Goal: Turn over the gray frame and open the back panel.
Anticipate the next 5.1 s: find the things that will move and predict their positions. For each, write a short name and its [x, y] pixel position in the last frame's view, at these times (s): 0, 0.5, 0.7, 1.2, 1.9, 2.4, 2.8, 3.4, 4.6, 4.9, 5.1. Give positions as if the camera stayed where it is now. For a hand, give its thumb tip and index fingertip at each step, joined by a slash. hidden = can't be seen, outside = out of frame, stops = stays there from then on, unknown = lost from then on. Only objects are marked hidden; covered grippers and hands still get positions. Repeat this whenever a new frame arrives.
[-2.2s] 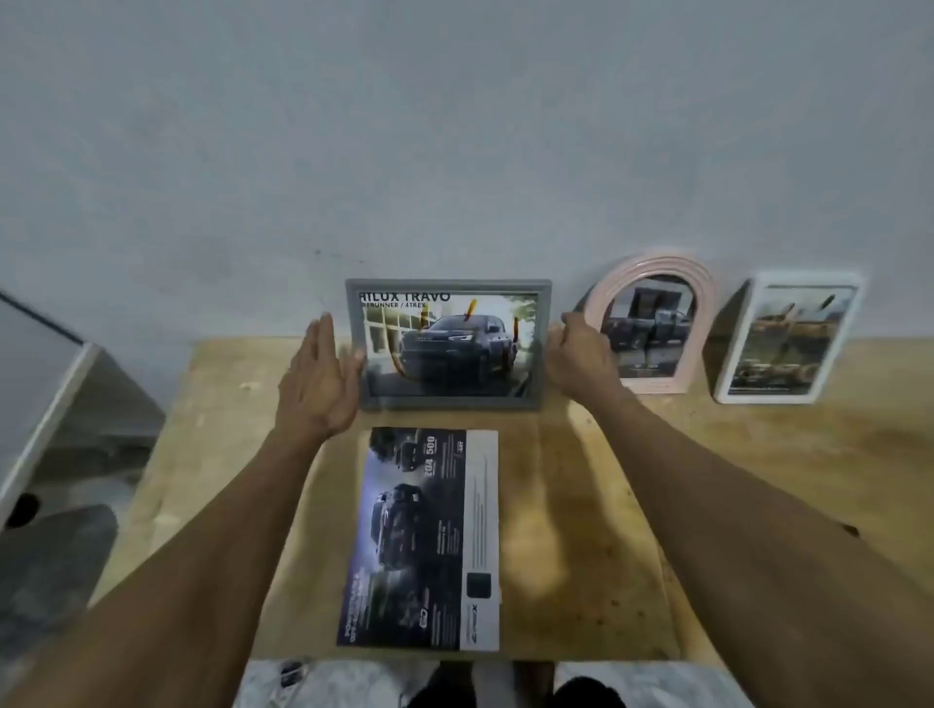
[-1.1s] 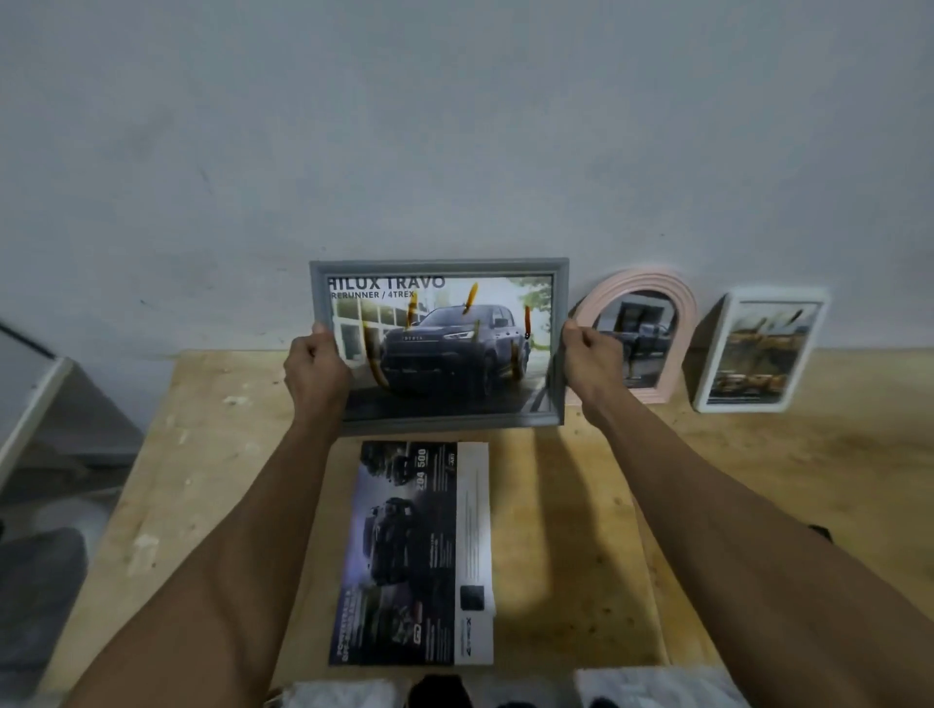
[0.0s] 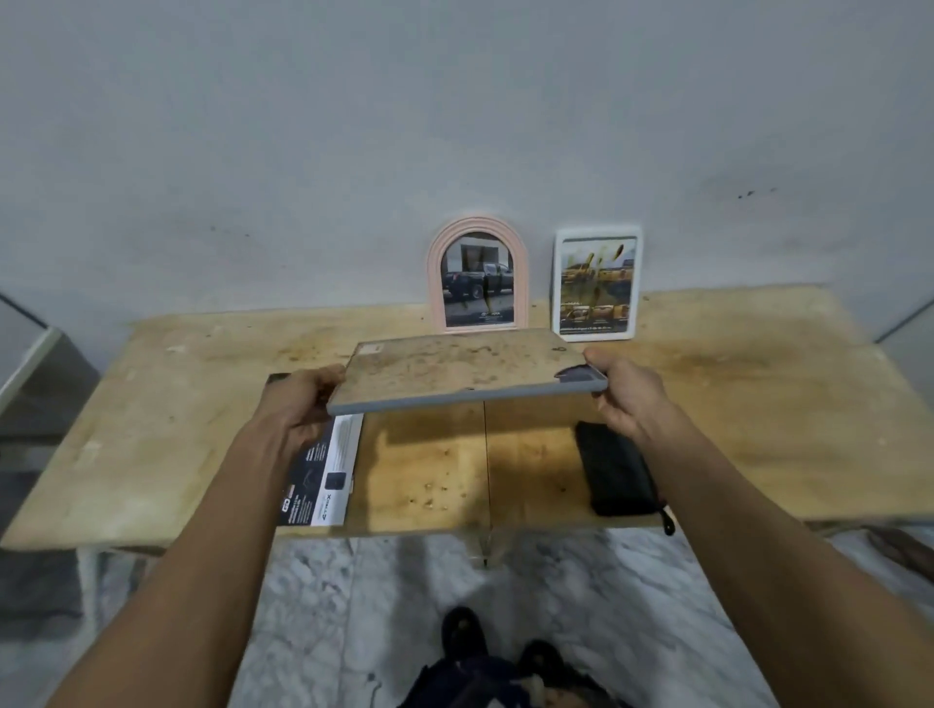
gray picture frame: [467, 385] [461, 442] [465, 453] [471, 457] stops
stained brown back panel: [464, 363] [458, 437] [463, 448] [470, 452] [471, 449] [471, 447] [474, 445] [477, 445] [481, 444] [499, 446] [499, 445]
left hand: [340, 387]/[350, 380] [389, 442]/[378, 442] [401, 459]/[379, 451] [409, 473]/[391, 461] [467, 484]/[426, 424] [467, 487]/[426, 425] [467, 486]/[426, 424] [466, 487]/[425, 422] [467, 489]/[421, 425] [470, 483]/[417, 424] [467, 485]/[403, 421]
right hand: [581, 360]/[579, 362] [545, 445]/[554, 444] [542, 447]/[560, 443] [543, 454]/[558, 446] [551, 460]/[573, 454] [546, 458]/[570, 461] [539, 454]/[557, 453] [534, 453]/[559, 452] [544, 453]/[564, 451] [565, 454]/[581, 455] [559, 453]/[577, 452]

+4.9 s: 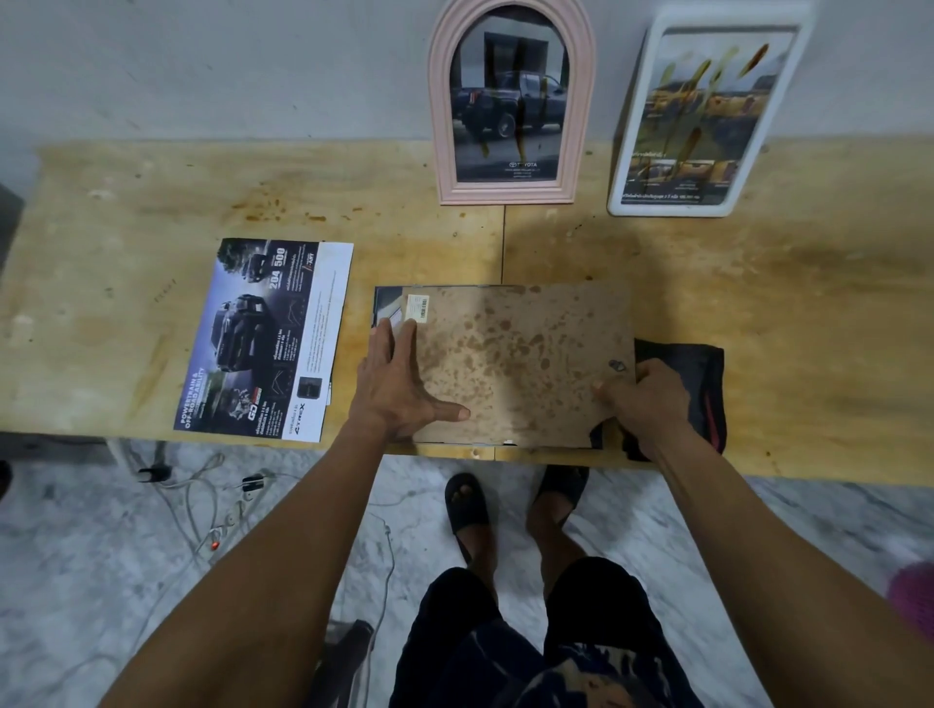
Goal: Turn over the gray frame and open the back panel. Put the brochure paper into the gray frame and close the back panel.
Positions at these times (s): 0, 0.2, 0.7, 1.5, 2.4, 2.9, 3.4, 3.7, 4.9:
stained brown back panel: [517, 363] [516, 362] [542, 361] [573, 340] [685, 290] [670, 307] [683, 308] [721, 288] [721, 288]
Hilux Travo sheet with gray car mirror photo on the back: [387, 307] [387, 307] [387, 307] [387, 307] [387, 307] [387, 307] [387, 307] [387, 307] [470, 365]
left hand: [473, 411]/[411, 322] [470, 410]/[393, 317] [468, 411]/[395, 322] [456, 380]/[424, 328] [693, 323]/[621, 271] [674, 334]/[664, 315] [663, 312]/[634, 293] [515, 332]/[478, 313] [439, 391]/[397, 354]
right hand: [603, 380]/[624, 381] [596, 379]/[620, 377] [643, 373]/[648, 357] [704, 382]/[701, 356] [835, 307]/[865, 298] [841, 298]/[848, 294] [802, 280]/[842, 271] [659, 304]/[666, 292] [545, 383]/[587, 359]

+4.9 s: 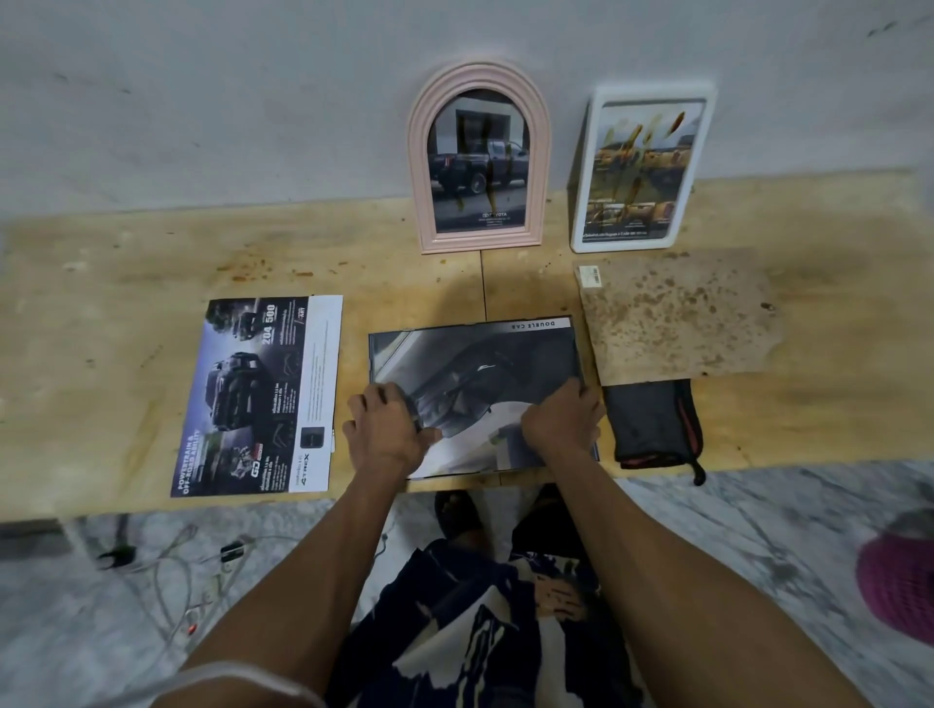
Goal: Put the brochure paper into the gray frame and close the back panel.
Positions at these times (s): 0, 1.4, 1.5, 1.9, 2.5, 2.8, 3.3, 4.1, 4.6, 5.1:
Hilux Travo sheet with gray car mirror photo on the back: [477, 396] [478, 375] [479, 372] [418, 389] [330, 422] [229, 382] [105, 412] [117, 409] [95, 408] [95, 408]
left hand: [441, 426]/[396, 395] [403, 373]/[381, 388] [384, 374]/[369, 376] [294, 369]/[277, 366] [147, 445]/[131, 437] [135, 443]/[110, 427] outside [30, 424]/outside [190, 405]/[173, 401] [194, 404]/[180, 411]
right hand: [538, 407]/[572, 381] [551, 369]/[556, 368] [551, 360]/[553, 362] [491, 336]/[524, 287] [381, 369]/[378, 378] [270, 348]/[269, 350] [118, 405]/[118, 398] [152, 388]/[149, 384] [290, 395]/[319, 378] [303, 376]/[304, 371]

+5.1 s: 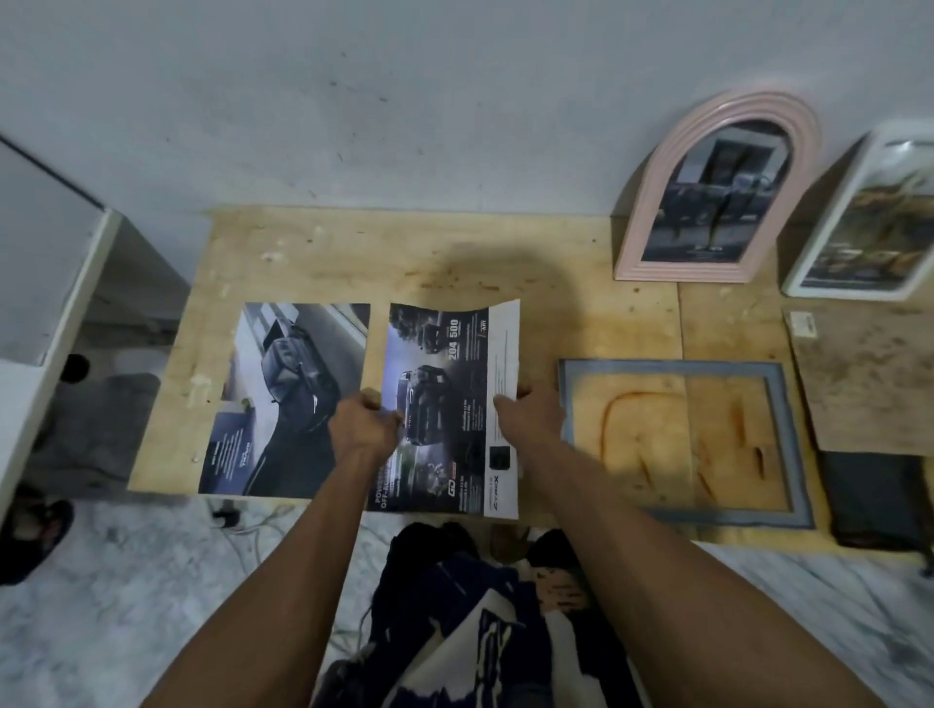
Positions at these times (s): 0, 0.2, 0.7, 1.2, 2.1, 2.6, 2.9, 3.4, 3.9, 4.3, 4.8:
stained brown back panel: [868, 380] [868, 380] [868, 380] [868, 380] [868, 380] [868, 380] [868, 380] [868, 380] [868, 380] [833, 379] [814, 395]
purple and black car brochure with white strip: [447, 409] [447, 399] [415, 381] [635, 403] [704, 466] [684, 443] [683, 443] [677, 440] stops
left hand: [397, 412]/[386, 418] [386, 402]/[381, 413] [410, 448]/[396, 423] [521, 413]/[509, 407] [623, 477]/[591, 452] [611, 467]/[585, 437] [627, 465]/[579, 426] [622, 471]/[562, 414] [705, 422]/[656, 369] [900, 405]/[850, 385] [910, 386]/[861, 395]
right hand: [506, 399]/[508, 394] [507, 381]/[504, 373] [547, 399]/[561, 405] [735, 453]/[750, 416] [806, 466]/[826, 439] [784, 453]/[788, 445] [783, 466]/[784, 422] [747, 480]/[772, 431] [868, 424]/[884, 403] outside outside

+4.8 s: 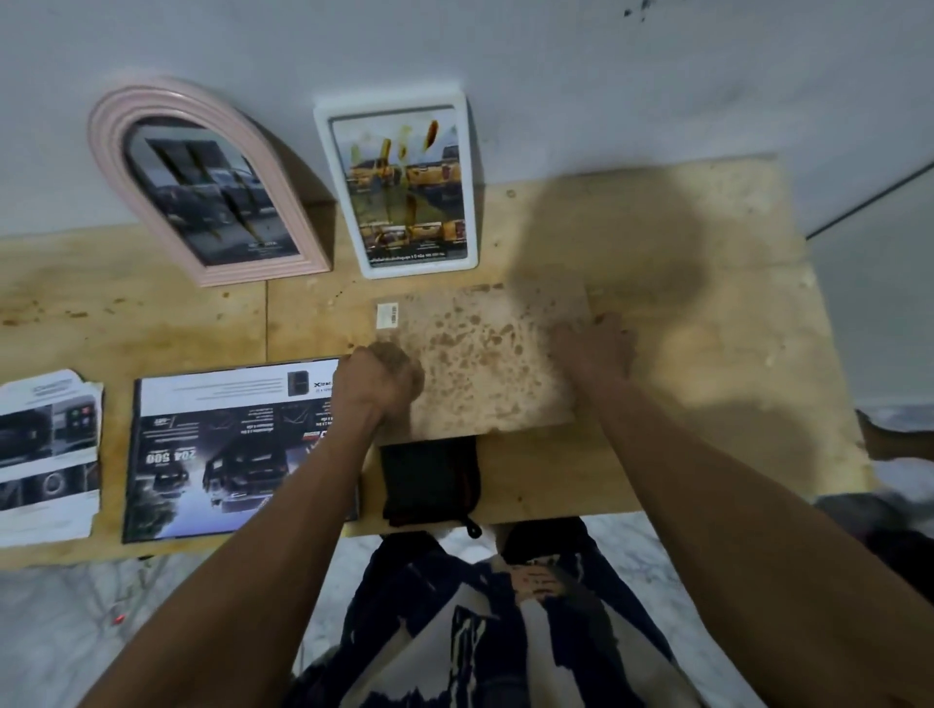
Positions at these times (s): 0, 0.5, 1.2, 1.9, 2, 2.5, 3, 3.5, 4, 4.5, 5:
stained brown back panel: [482, 361] [387, 384] [298, 445] [314, 436] [312, 436] [282, 437] [257, 444] stops
left hand: [423, 365]/[394, 379] [311, 388]/[262, 391] [132, 468]/[116, 472] [140, 487]/[116, 485] [140, 486]/[115, 486] [133, 480]/[120, 480] [147, 470]/[127, 474] [200, 527]/[166, 426] [204, 525]/[163, 422] [193, 537]/[157, 426] [158, 491]/[137, 496]
right hand: [565, 325]/[599, 324] [446, 343]/[496, 340] [285, 435]/[378, 379] [306, 424]/[388, 375] [304, 425]/[385, 378] [273, 426]/[355, 392] [248, 445]/[334, 390] [248, 486]/[292, 394] [271, 506]/[288, 424] [286, 512]/[291, 453] [314, 476]/[350, 427]

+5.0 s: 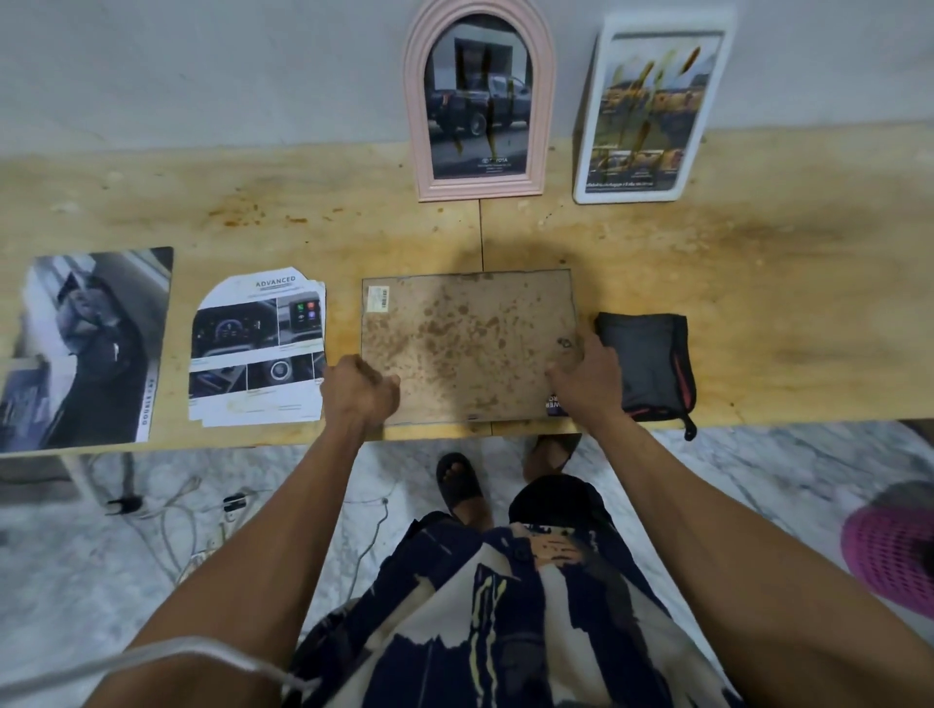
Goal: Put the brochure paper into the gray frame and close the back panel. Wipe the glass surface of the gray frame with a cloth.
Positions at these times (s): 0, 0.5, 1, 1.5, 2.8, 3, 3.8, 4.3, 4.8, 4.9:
gray picture frame: [470, 347] [460, 328] [443, 237] [447, 276] [468, 340] [468, 340] [472, 339] stops
stained brown back panel: [470, 347] [459, 318] hidden hidden hidden hidden hidden hidden hidden hidden
purple and black car brochure with white strip: hidden hidden [434, 250] [438, 290] [469, 344] [468, 344] [474, 341] [467, 345] stops
black cloth with red trim: [648, 365] [648, 365] [648, 365] [648, 365] [648, 365] [648, 365] [641, 355] [545, 293] [538, 308] [534, 307]
left hand: [399, 375]/[376, 379] [367, 326]/[350, 323] [280, 217]/[310, 237] [292, 243]/[309, 271] [371, 388]/[374, 348] [366, 380]/[366, 351] [372, 376]/[368, 346] [369, 339]/[356, 319] [375, 344]/[361, 321] [377, 342]/[360, 319]
right hand: [554, 366]/[580, 327] [575, 288]/[574, 307] [628, 151]/[588, 214] [580, 264]/[583, 208] [563, 356]/[579, 319] [564, 356]/[581, 322] [623, 346]/[640, 332] [557, 268]/[561, 272] [530, 298]/[549, 291] [528, 296]/[543, 287]

